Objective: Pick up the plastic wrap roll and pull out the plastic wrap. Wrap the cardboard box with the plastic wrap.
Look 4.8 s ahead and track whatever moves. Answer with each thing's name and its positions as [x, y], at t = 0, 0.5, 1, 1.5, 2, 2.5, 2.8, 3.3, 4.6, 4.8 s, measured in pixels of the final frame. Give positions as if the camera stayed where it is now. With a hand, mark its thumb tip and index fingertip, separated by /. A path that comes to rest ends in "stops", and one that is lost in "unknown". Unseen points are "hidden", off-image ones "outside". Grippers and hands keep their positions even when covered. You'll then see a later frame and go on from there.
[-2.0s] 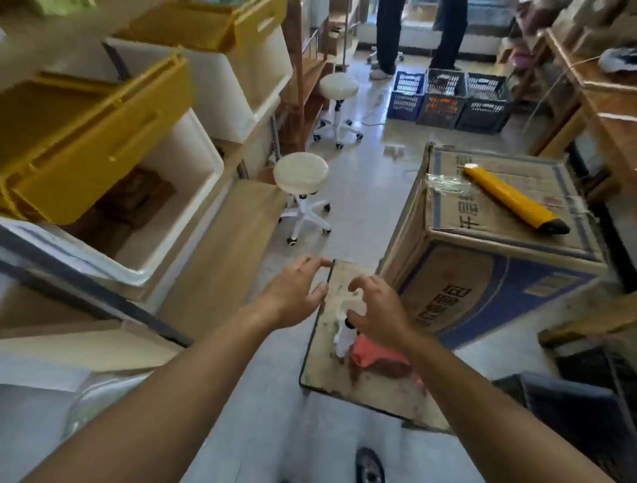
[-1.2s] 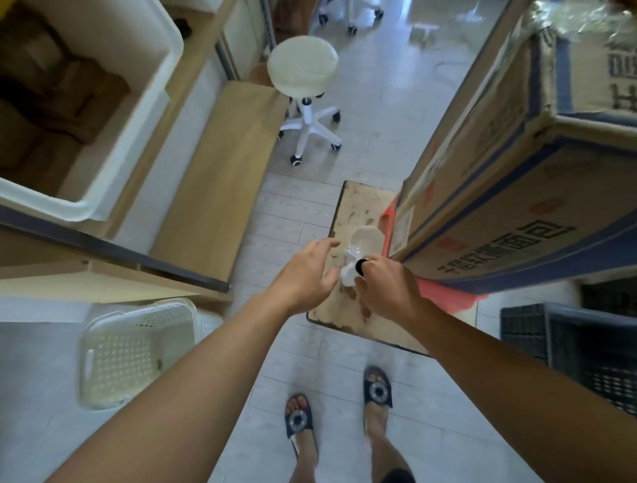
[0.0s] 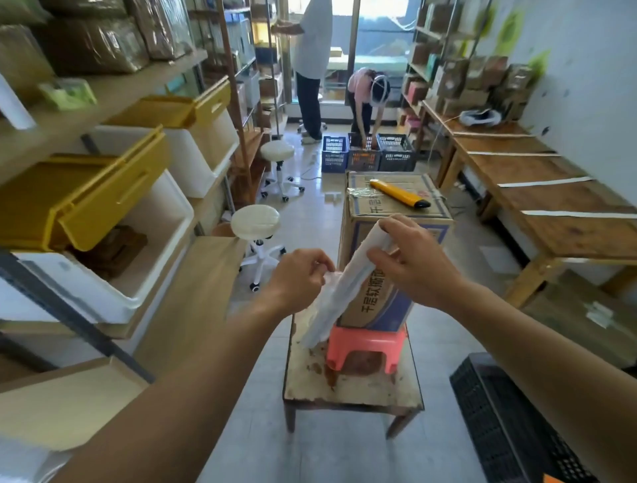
plastic wrap roll: [347, 284] [439, 285] [485, 290] [475, 288] [429, 316] [420, 311] [396, 308] [414, 299] [473, 261] [470, 261]
left hand: [320, 264]/[332, 272] [347, 283]/[361, 285] [383, 297]/[380, 277] [399, 320]/[376, 315] [334, 272]/[339, 281] [304, 291]/[315, 300] [313, 300]/[305, 292] [313, 273]/[311, 288] [319, 220]/[311, 228] [313, 210]/[304, 218]
right hand: [369, 248]/[372, 238] [451, 246]/[456, 230] [492, 242]/[518, 197] [483, 232]/[494, 222] [424, 275]/[459, 216] [406, 264]/[432, 244] [384, 289]/[402, 250] [391, 273]/[416, 240] [450, 262]/[455, 249] [443, 263]/[453, 256]

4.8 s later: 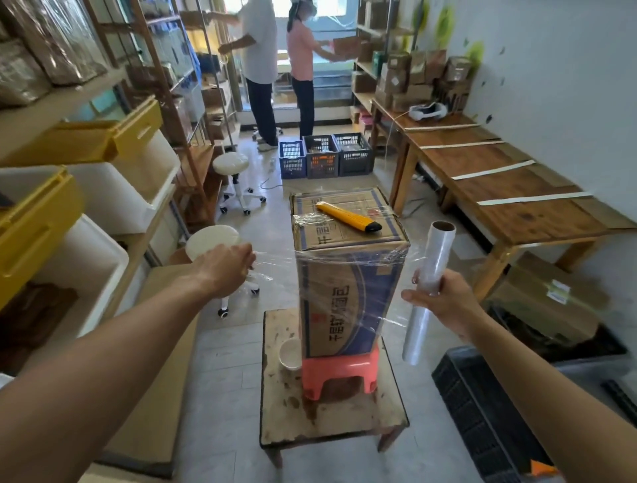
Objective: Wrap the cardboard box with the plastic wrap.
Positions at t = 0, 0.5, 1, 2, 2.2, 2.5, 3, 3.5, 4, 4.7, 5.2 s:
plastic wrap roll: [427, 293] [414, 287] [412, 285] [412, 280] [417, 282] [427, 283] [434, 269] [440, 254] [435, 234] [402, 215] [395, 203]
left hand: [253, 250]/[245, 259] [255, 239]/[255, 243] [273, 236]/[279, 237] [320, 199]/[308, 223] [328, 207]/[307, 217] [327, 210]/[311, 217] [326, 209]/[310, 216] [318, 204]/[293, 214] [320, 202]/[292, 212] [312, 209]/[293, 212] [309, 205]/[295, 213]
right hand: [400, 293]/[411, 283] [398, 291]/[402, 280] [396, 286]/[401, 276] [393, 281]/[402, 273] [395, 285]/[402, 276] [404, 286]/[409, 278] [422, 283]/[418, 269] [434, 261]/[424, 253] [431, 244]/[425, 235] [400, 224]/[391, 218] [392, 213]/[388, 208]

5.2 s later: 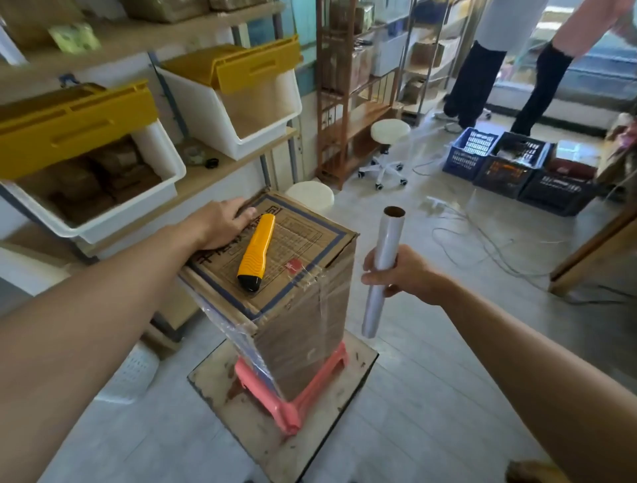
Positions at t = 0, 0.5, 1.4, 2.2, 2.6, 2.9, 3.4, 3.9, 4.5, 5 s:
plastic wrap roll: [382, 272] [378, 255] [343, 233] [331, 220] [323, 214] [319, 210] [314, 205] [291, 194] [263, 202] [247, 196]
left hand: [254, 208]/[252, 208] [255, 208]/[256, 207] [256, 196]/[258, 221] [248, 196]/[253, 218] [247, 198]/[252, 213] [246, 196]/[254, 209] [242, 199]/[250, 217] [234, 192]/[239, 212] [230, 193]/[242, 208] [216, 186]/[211, 193]
right hand: [362, 281]/[368, 271] [365, 259]/[364, 245] [340, 245]/[334, 233] [340, 230]/[324, 229] [335, 229]/[315, 224] [333, 223]/[317, 221] [325, 213]/[314, 214] [302, 204]/[292, 206] [280, 211]/[267, 212] [275, 204]/[257, 208]

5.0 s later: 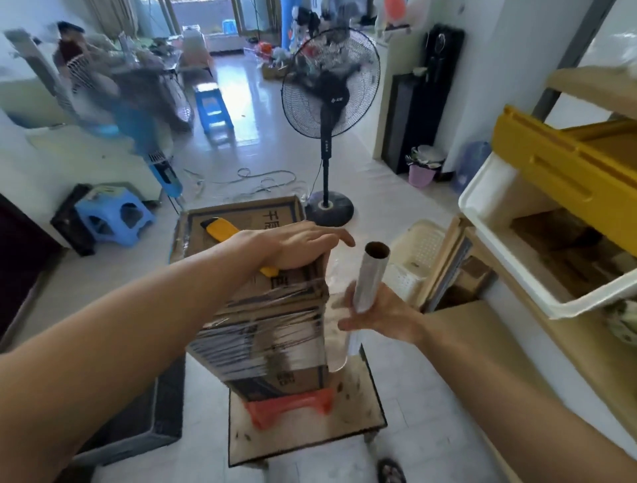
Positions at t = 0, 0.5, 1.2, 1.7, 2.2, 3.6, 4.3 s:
plastic wrap roll: [363, 299] [361, 273] [326, 252] [324, 256] [326, 249] [318, 210] [285, 210]
left hand: [336, 233]/[354, 243] [346, 230]/[358, 225] [337, 227]/[344, 179] [344, 236]/[296, 207] [323, 261]/[289, 216] [337, 233]/[287, 218] [318, 255]/[283, 221]
right hand: [333, 327]/[345, 307] [354, 293]/[345, 283] [313, 278]/[309, 266] [316, 276]/[317, 264] [322, 277]/[313, 264] [325, 230]/[317, 222] [296, 218]/[284, 218]

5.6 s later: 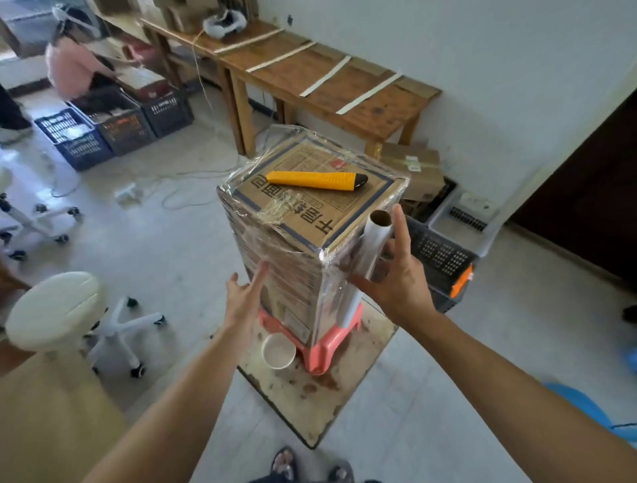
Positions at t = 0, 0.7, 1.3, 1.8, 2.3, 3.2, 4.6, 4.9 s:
plastic wrap roll: [359, 271] [355, 265] [361, 267] [384, 254] [406, 231] [376, 194] [268, 180] [253, 183]
left hand: [268, 261]/[240, 270] [333, 312]/[340, 306] [367, 323]/[363, 311] [400, 306]/[391, 295] [423, 276]/[413, 269] [402, 231]/[385, 220] [302, 200]/[280, 207] [283, 196]/[262, 200]
right hand: [350, 275]/[402, 208] [362, 267]/[372, 218] [406, 250]/[383, 221] [429, 225]/[401, 206] [442, 199]/[416, 183] [399, 162]/[378, 143] [267, 132]/[247, 132] [244, 143]/[227, 146]

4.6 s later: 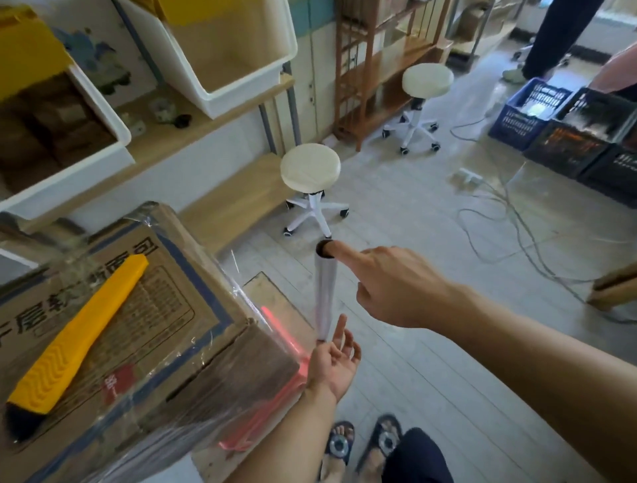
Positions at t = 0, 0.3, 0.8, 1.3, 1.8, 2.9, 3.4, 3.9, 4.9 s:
plastic wrap roll: [324, 291] [312, 269] [277, 243] [218, 231] [177, 236] [101, 318] [71, 371] [69, 438] outside
left hand: [346, 356]/[346, 323] [348, 324]/[338, 293] [323, 285]/[306, 276] [272, 260]/[259, 260] [237, 252]/[224, 253] [150, 327]/[156, 320] [128, 356]/[134, 349] [124, 399]/[129, 395] [148, 464]/[146, 454]
right hand: [362, 270]/[319, 233] [342, 239]/[297, 213] [295, 196]/[246, 187] [222, 184]/[174, 183] [161, 184]/[120, 199] [26, 275]/[1, 315] outside outside outside

